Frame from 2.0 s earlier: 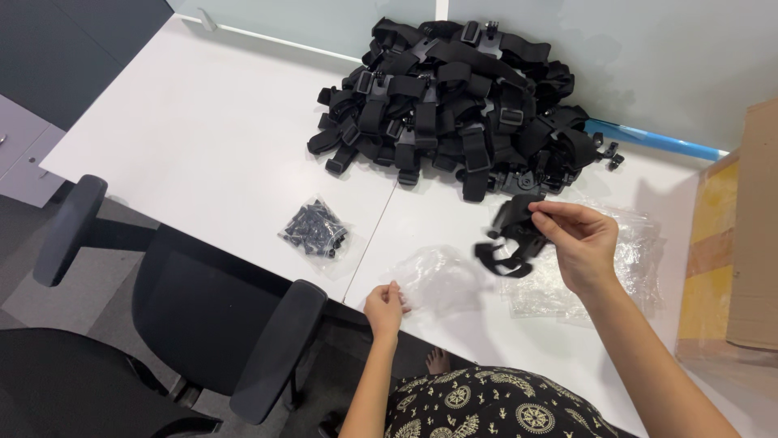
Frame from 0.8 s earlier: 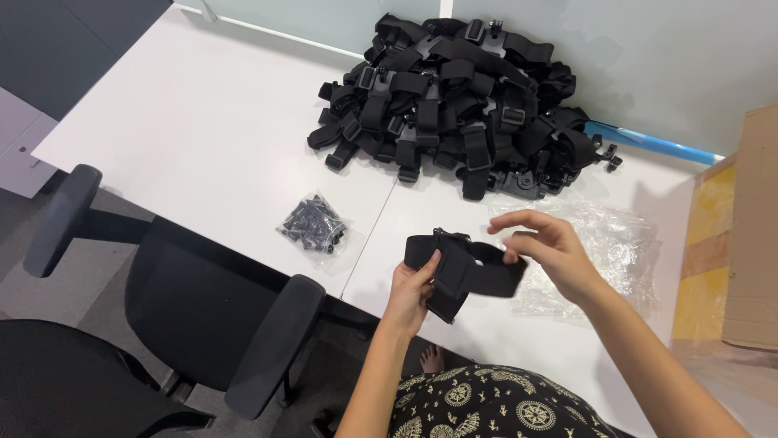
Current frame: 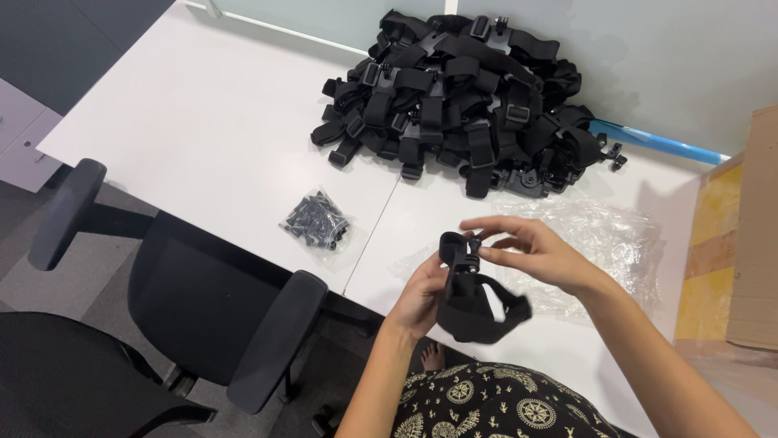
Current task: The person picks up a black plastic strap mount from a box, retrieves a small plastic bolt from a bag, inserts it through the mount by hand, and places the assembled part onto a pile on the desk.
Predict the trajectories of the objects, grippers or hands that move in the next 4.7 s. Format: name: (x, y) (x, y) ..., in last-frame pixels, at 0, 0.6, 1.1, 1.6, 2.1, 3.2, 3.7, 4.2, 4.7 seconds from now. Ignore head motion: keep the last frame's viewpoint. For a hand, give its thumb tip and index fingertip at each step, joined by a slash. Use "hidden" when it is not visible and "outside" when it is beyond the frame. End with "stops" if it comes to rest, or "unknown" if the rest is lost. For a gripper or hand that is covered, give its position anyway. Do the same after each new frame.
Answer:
black head strap mount: (472, 290) (437, 278) (424, 275) (433, 268) (443, 254) (423, 276) stops
small black thumb bolt: (474, 243) (475, 233) (469, 232) (462, 237) (482, 221) hidden (456, 251) stops
left hand: (456, 277)/(466, 239) (421, 240)/(449, 240) (381, 244)/(434, 234) (416, 244)/(435, 245) (413, 251)/(430, 245) (414, 245)/(425, 258) (424, 248)/(432, 260) (429, 246)/(432, 265) (427, 246)/(427, 268)
right hand: (485, 251)/(468, 229) (484, 233)/(476, 230) (481, 230)/(479, 226) (475, 236)/(467, 238) (498, 215)/(486, 219) (442, 260)/(436, 240) (459, 237)/(459, 254) (458, 266)/(455, 253) (457, 248)/(455, 253)

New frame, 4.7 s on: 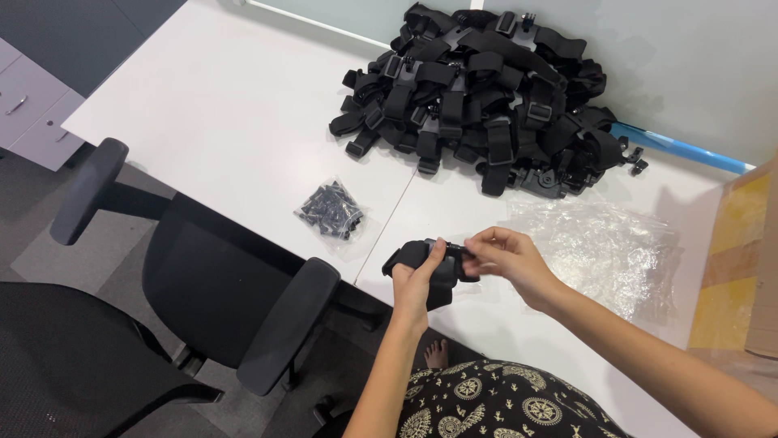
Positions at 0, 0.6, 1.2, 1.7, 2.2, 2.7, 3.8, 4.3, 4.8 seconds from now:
black head strap mount: (435, 266) (435, 267) (435, 267) (433, 267) (432, 268) (429, 267) (353, 295) (353, 288) (410, 261)
small black thumb bolt: (466, 251) (468, 251) (470, 252) (470, 253) (460, 249) (466, 245) (356, 243) hidden hidden
left hand: (442, 240)/(441, 262) (441, 241)/(440, 260) (441, 244)/(442, 258) (444, 244)/(446, 258) (438, 241)/(442, 257) (428, 240)/(432, 252) (346, 275)/(361, 282) (344, 270)/(361, 275) (396, 248)/(389, 244)
right hand: (472, 243)/(469, 249) (474, 242)/(470, 249) (476, 241)/(485, 253) (475, 236)/(468, 253) (469, 256)/(473, 247) (478, 260)/(482, 251) (362, 243)/(365, 239) (363, 230)/(356, 231) (425, 260)/(421, 254)

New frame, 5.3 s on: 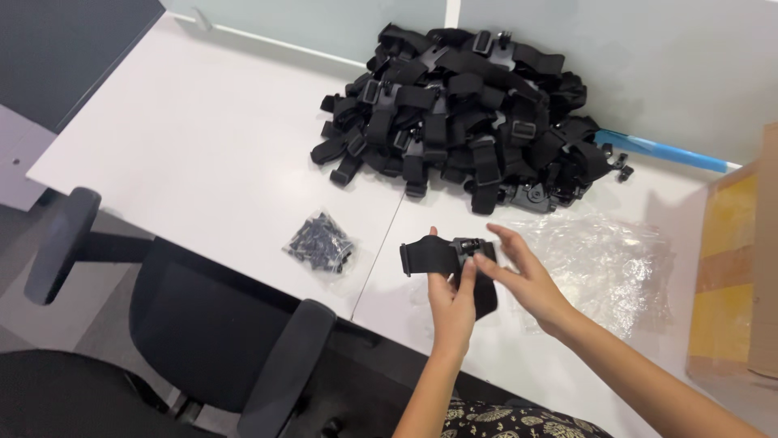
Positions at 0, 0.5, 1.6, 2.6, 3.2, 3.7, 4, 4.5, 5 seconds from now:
black head strap mount: (455, 263) (451, 221) (441, 75) stops
clear plastic bag: (459, 302) (459, 302) (459, 302) (448, 298) (468, 263) (493, 259) (492, 259) (482, 268) (493, 257)
left hand: (470, 261)/(433, 231) (453, 221)/(422, 200) (387, 265)/(381, 259) (406, 282)/(413, 288) (428, 282)/(429, 276) (446, 289)/(437, 281) (435, 273)/(426, 274) (448, 277)/(436, 229) (439, 291)/(429, 274)
right hand: (484, 258)/(490, 229) (495, 218)/(492, 210) (469, 216)/(467, 204) (487, 288)/(488, 286) (508, 262)/(509, 231) (537, 255)/(538, 222) (537, 255)/(538, 222) (525, 272)/(524, 227) (535, 260)/(541, 220)

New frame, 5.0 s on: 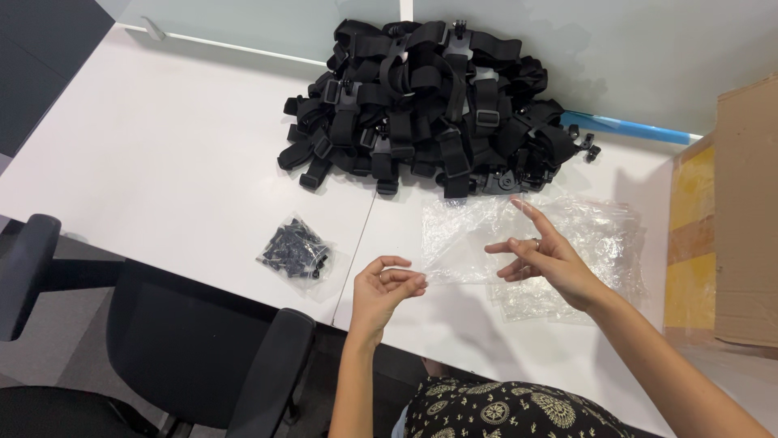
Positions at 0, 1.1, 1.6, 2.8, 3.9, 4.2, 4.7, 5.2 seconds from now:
clear plastic bag: (472, 242) (531, 289) (581, 280) (576, 254) (610, 266) stops
left hand: (421, 280)/(411, 264) (481, 284)/(473, 268) (554, 275)/(524, 243) (588, 221)/(583, 209) outside outside outside outside
right hand: (513, 242)/(516, 200) (594, 270)/(596, 258) (623, 284)/(640, 255) (576, 263)/(588, 232) outside outside outside outside

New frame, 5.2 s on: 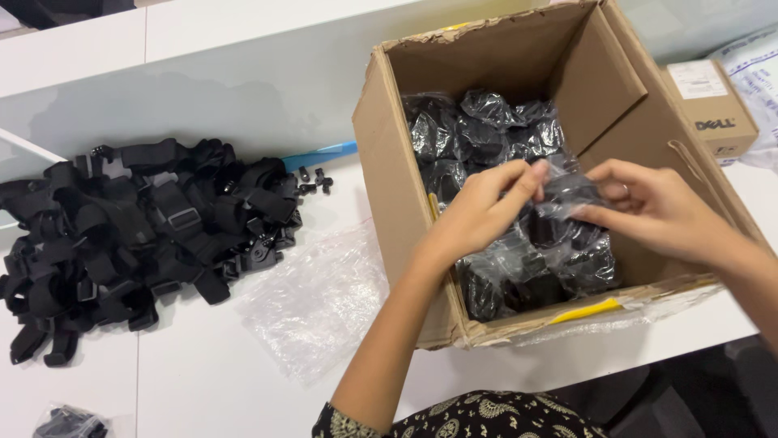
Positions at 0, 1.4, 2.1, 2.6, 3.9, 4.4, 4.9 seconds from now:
black head strap mount: (562, 201) (248, 364) (229, 385) (239, 376) (259, 369) (227, 368) (218, 335)
clear plastic bag: (559, 195) (246, 365) (234, 379) (245, 371) (266, 365) (261, 382) (213, 415)
left hand: (544, 167)/(539, 194) (237, 378)/(241, 361) (247, 393)/(246, 383) (211, 395)/(210, 389) (262, 390)/(247, 360) (249, 401)/(242, 374) (197, 394)/(135, 372)
right hand: (583, 217)/(577, 197) (285, 344)/(282, 333) (244, 383)/(248, 380) (274, 349)/(280, 344) (261, 368)/(262, 363) (246, 308)/(242, 308) (240, 305)/(239, 308)

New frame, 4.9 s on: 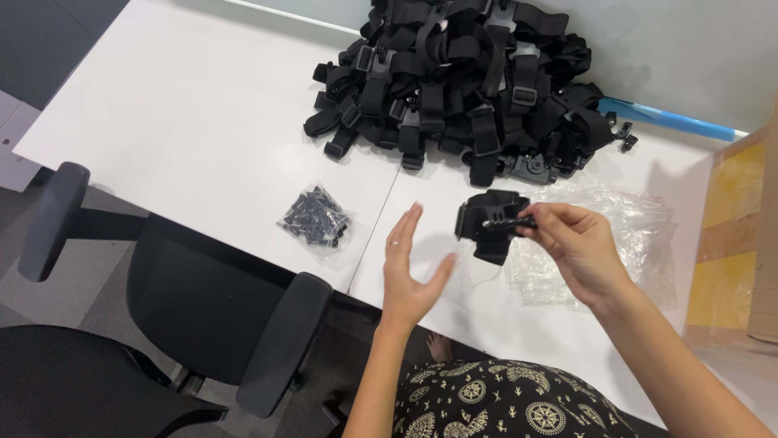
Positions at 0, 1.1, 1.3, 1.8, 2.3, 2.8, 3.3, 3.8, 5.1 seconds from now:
black head strap mount: (492, 224) (406, 214) (391, 223) (414, 265) (422, 269) (432, 287) (422, 285) (420, 284) (415, 283)
clear plastic bag: (462, 290) (462, 290) (415, 287) (455, 237) (437, 229) stops
small black thumb bolt: (520, 221) (420, 186) (403, 197) (434, 235) (444, 252) (444, 256) (448, 264) (444, 255) (439, 253)
left hand: (449, 262)/(418, 211) (408, 206)/(390, 183) (392, 219)/(368, 197) (417, 255)/(410, 230) (435, 267)/(426, 241) (434, 267)/(430, 248) (430, 280)/(427, 254) (425, 275)/(419, 252) (421, 276)/(413, 252)
right hand: (542, 210)/(530, 213) (412, 335)/(393, 299) (424, 311)/(414, 279) (472, 247)/(470, 246) (455, 247)/(442, 248) (464, 262)/(462, 264) (456, 257)/(451, 264) (452, 246)/(443, 247) (438, 239)/(437, 255)

